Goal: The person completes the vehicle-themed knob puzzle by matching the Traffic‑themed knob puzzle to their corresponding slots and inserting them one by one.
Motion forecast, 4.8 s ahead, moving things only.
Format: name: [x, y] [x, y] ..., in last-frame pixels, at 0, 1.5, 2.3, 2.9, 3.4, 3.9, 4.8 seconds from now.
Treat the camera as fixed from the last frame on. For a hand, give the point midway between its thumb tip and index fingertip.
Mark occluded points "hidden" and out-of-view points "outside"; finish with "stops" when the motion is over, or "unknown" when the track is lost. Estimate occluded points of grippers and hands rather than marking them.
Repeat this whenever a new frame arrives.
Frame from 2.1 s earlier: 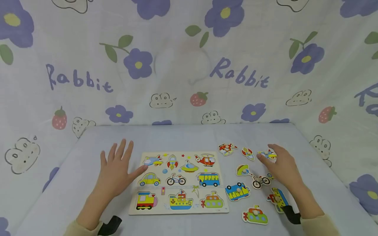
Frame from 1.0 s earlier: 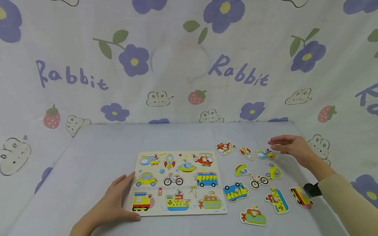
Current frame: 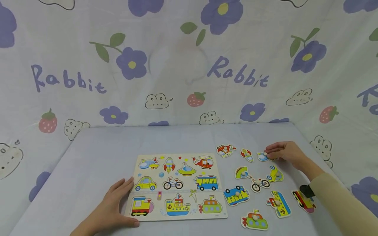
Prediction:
airplane puzzle piece: [266, 156] [257, 151] [222, 152] [189, 157] [166, 162] [154, 165] [149, 166]
right hand: [261, 148] [254, 144] [222, 146] [192, 149] [172, 153] [161, 156] [156, 157]

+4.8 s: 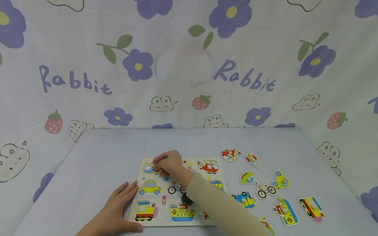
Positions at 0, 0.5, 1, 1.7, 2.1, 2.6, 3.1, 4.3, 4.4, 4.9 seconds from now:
right hand: [159, 160] [159, 158] [159, 159] [160, 158] [165, 155] [188, 151] [206, 148] [250, 150] stops

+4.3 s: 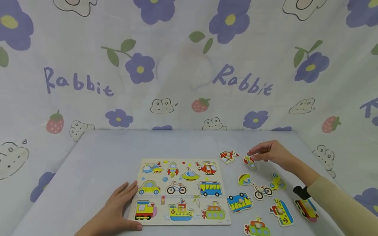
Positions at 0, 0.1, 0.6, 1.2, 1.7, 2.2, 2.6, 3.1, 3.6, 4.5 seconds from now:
rocket puzzle piece: [250, 162] [250, 162] [250, 162] [250, 162] [250, 162] [250, 162] [249, 163] [248, 163] [242, 159] [211, 158]
right hand: [248, 151] [248, 152] [247, 154] [246, 158] [247, 157] [248, 158] [248, 157] [247, 157] [241, 155] [214, 153]

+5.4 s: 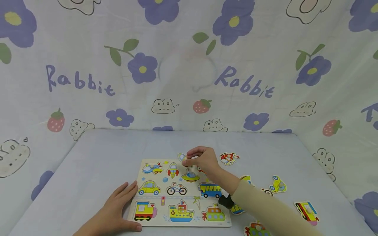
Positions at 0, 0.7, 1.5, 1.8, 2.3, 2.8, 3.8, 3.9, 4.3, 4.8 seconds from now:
rocket puzzle piece: [185, 161] [178, 168] [178, 169] [177, 169] [175, 170] stops
right hand: [189, 154] [184, 161] [184, 161] [183, 162] [179, 164] stops

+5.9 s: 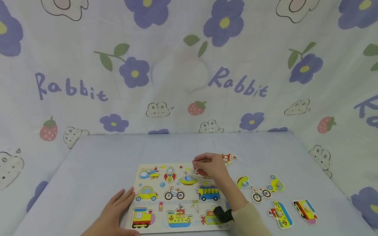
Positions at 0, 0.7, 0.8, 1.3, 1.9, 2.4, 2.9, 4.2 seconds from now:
flying saucer puzzle piece: [243, 182] [243, 182] [243, 182] [243, 182] [242, 182] [242, 182] [241, 183] [227, 178]
right hand: [197, 158] [230, 163] [234, 164] [244, 170] [242, 174] [242, 174] [241, 174] [227, 171]

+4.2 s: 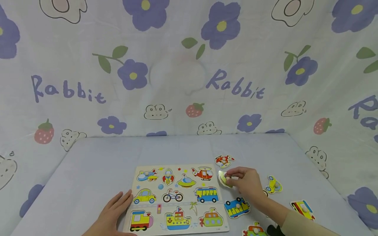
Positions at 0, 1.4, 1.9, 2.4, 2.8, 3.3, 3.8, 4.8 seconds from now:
flying saucer puzzle piece: [226, 179] [186, 181] stops
right hand: [226, 172] [189, 174] stops

